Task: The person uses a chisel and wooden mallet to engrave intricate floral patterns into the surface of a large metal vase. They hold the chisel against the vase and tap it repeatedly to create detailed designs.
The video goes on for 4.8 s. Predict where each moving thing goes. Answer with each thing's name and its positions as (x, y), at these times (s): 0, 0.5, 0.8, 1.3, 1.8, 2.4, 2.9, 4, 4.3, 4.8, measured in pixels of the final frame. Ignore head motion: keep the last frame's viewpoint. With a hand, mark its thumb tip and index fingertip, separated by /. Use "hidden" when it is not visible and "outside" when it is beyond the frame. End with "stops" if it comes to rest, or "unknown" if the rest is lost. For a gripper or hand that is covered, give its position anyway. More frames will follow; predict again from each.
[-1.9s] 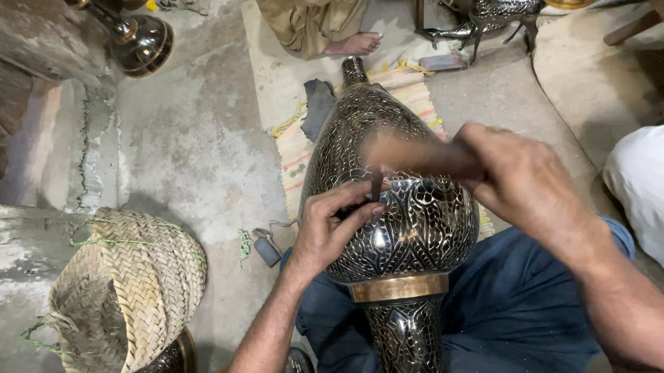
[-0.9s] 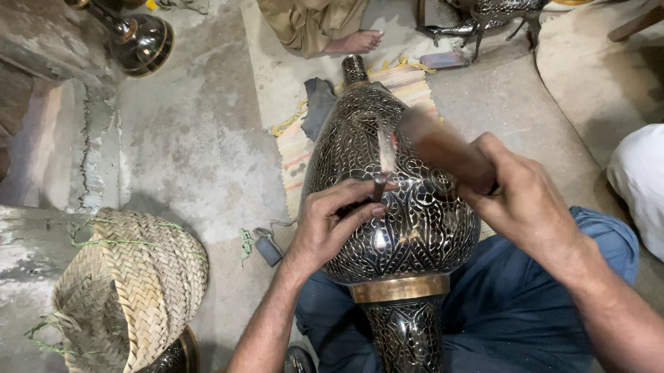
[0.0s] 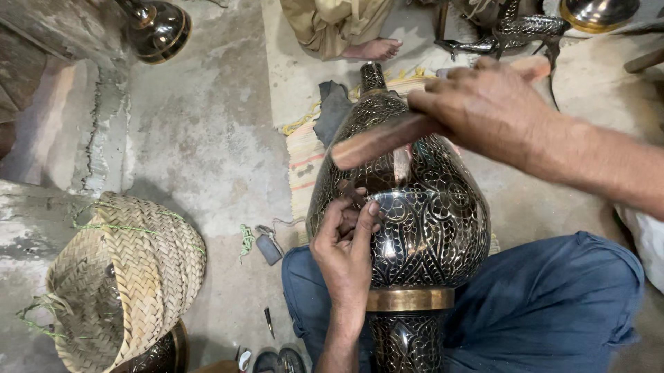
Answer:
wooden stick mallet: (436, 116) (389, 84) (392, 107) (413, 141) (421, 132) (433, 151) (408, 120) (414, 127) (432, 154) (466, 136)
small metal chisel: (355, 199) (354, 199) (355, 197) (356, 204) (359, 200) (363, 193) (358, 197) (363, 195) (390, 189) (396, 179)
left hand: (372, 208)/(364, 199) (368, 208)/(358, 202) (370, 207)/(361, 199) (369, 211)/(358, 196) (372, 210)/(359, 194) (376, 206)/(367, 191) (370, 207)/(360, 191) (372, 208)/(362, 193) (400, 201)/(393, 181) (403, 196)/(399, 178)
right hand: (433, 121)/(430, 105) (390, 121)/(384, 81) (410, 136)/(409, 112) (426, 143)/(404, 121) (428, 145)/(410, 113) (453, 159)/(424, 138) (427, 132)/(416, 106) (431, 151)/(426, 120) (445, 163)/(431, 141) (470, 141)/(470, 125)

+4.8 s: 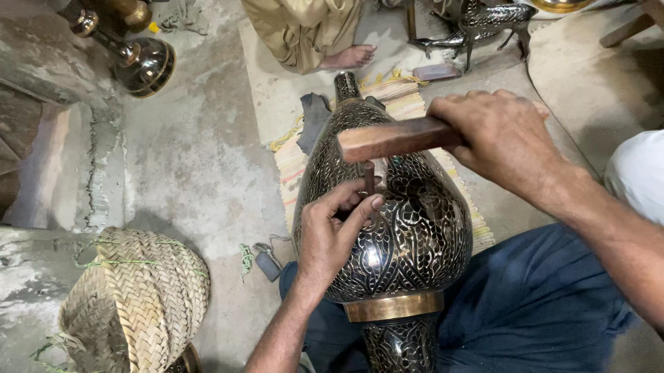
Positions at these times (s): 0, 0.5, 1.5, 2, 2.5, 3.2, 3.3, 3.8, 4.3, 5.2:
wooden stick mallet: (436, 133) (430, 136) (429, 141) (432, 126) (426, 152) (430, 143) (427, 143) (426, 153) stops
right hand: (441, 137)/(438, 121) (432, 155)/(431, 138) (437, 152)/(432, 126) (436, 160)/(440, 146) (431, 164)/(423, 139) (440, 150)/(440, 133) (441, 164)/(430, 140) (443, 168)/(437, 144) (438, 156)/(436, 139) (439, 162)/(430, 137)

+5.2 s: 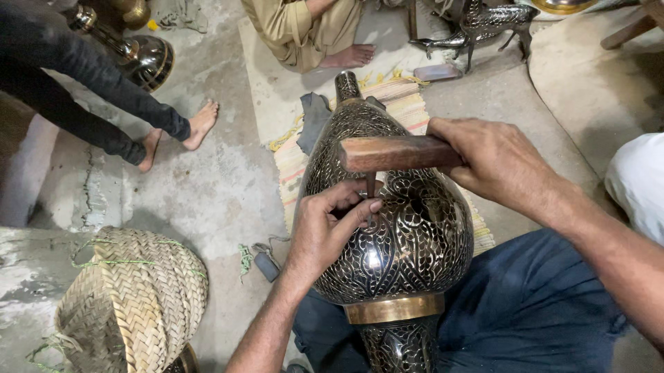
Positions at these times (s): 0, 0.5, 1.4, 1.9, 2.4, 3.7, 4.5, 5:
wooden stick mallet: (427, 152) (430, 152) (430, 142) (435, 121) (449, 120) (455, 152) (449, 180) (455, 176)
small metal chisel: (370, 189) (372, 189) (367, 186) (369, 184) (370, 188) (375, 192) (376, 201) (380, 196)
left hand: (374, 204)/(372, 185) (376, 208)/(367, 189) (373, 202)/(371, 183) (372, 203)/(372, 183) (374, 205)/(372, 183) (374, 211)/(378, 187) (378, 215)/(378, 192) (379, 215)/(385, 189)
right hand: (441, 162)/(433, 137) (443, 165)/(440, 143) (441, 159)/(434, 136) (440, 161)/(441, 142) (438, 161)/(448, 152) (455, 179)/(468, 168) (455, 190)/(464, 173) (461, 190)/(470, 169)

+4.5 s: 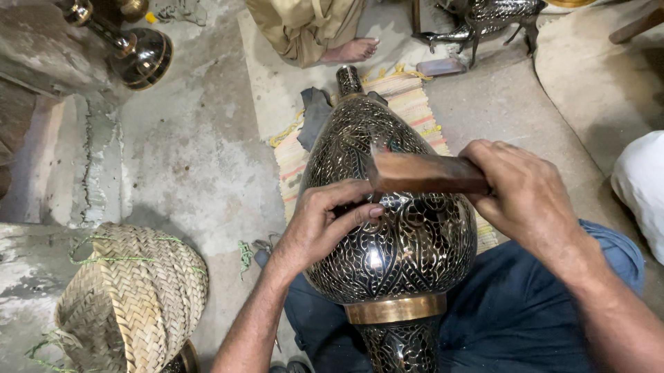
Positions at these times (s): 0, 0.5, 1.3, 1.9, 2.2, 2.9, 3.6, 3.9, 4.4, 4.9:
wooden stick mallet: (451, 175) (457, 171) (526, 131) (453, 185) (463, 176) (524, 117) (460, 168) (459, 171) (590, 119) (474, 164)
small metal chisel: (376, 197) (380, 192) (381, 192) (376, 179) (389, 179) (391, 182) (390, 185) (392, 186) (396, 182) (398, 184)
left hand: (378, 211)/(378, 187) (379, 211)/(385, 185) (377, 211)/(382, 185) (381, 201)/(384, 176) (391, 204)/(396, 185) (389, 205)/(392, 187) (391, 202)/(395, 183) (391, 204)/(394, 185) (395, 204)/(399, 182) (396, 204)/(401, 182)
right hand: (457, 185)/(466, 168) (463, 185)/(472, 164) (482, 147)/(498, 142) (477, 205)/(481, 183) (473, 191)/(475, 166) (477, 169)/(481, 171) (469, 177)/(481, 166) (470, 188)/(477, 163) (511, 140)/(522, 143) (488, 177)/(495, 159)

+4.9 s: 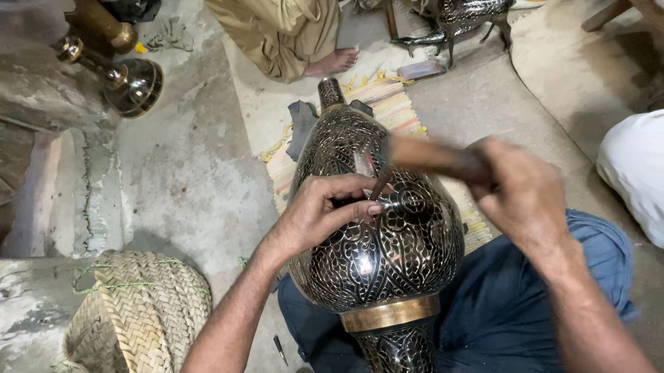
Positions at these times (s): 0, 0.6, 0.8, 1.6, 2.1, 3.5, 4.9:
wooden stick mallet: (454, 162) (446, 180) (559, 121) (447, 177) (461, 174) (472, 175) (446, 95)
small metal chisel: (379, 188) (378, 191) (379, 187) (381, 191) (382, 187) (380, 190) (357, 171)
left hand: (378, 207)/(383, 185) (380, 211)/(388, 188) (378, 207)/(386, 185) (382, 210)/(391, 186) (377, 208)/(387, 183) (373, 210)/(386, 189) (360, 190)/(367, 167)
right hand: (469, 173)/(474, 155) (454, 198)/(458, 182) (498, 141)/(508, 134) (456, 197)/(459, 174) (466, 199)/(463, 177) (454, 194)/(475, 181) (430, 142)/(440, 116)

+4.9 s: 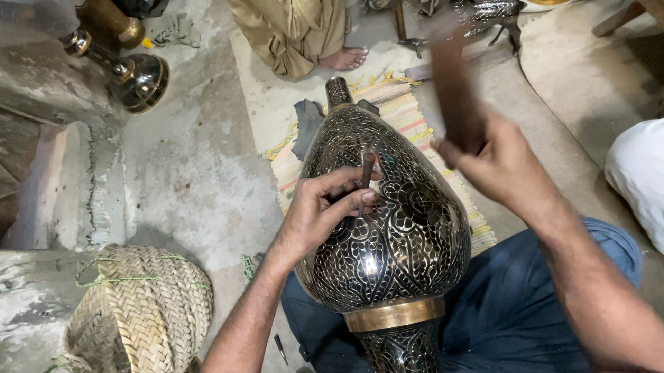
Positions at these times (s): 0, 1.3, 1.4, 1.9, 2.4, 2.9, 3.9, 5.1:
wooden stick mallet: (459, 104) (435, 162) (465, 115) (452, 115) (431, 154) (415, 138) (390, 116) (399, 125)
small metal chisel: (366, 176) (370, 187) (371, 178) (372, 178) (371, 179) (344, 203) stops
left hand: (369, 195)/(376, 173) (373, 201)/(381, 177) (373, 202)/(381, 176) (374, 202)/(382, 177) (373, 199)/(377, 176) (360, 211)/(353, 203) stops
right hand: (440, 150)/(451, 125) (452, 169)/(446, 142) (443, 157)/(451, 129) (438, 166)/(439, 132) (449, 176)/(456, 155) (429, 139)/(418, 125) (390, 125)/(379, 102) (405, 124)/(395, 108)

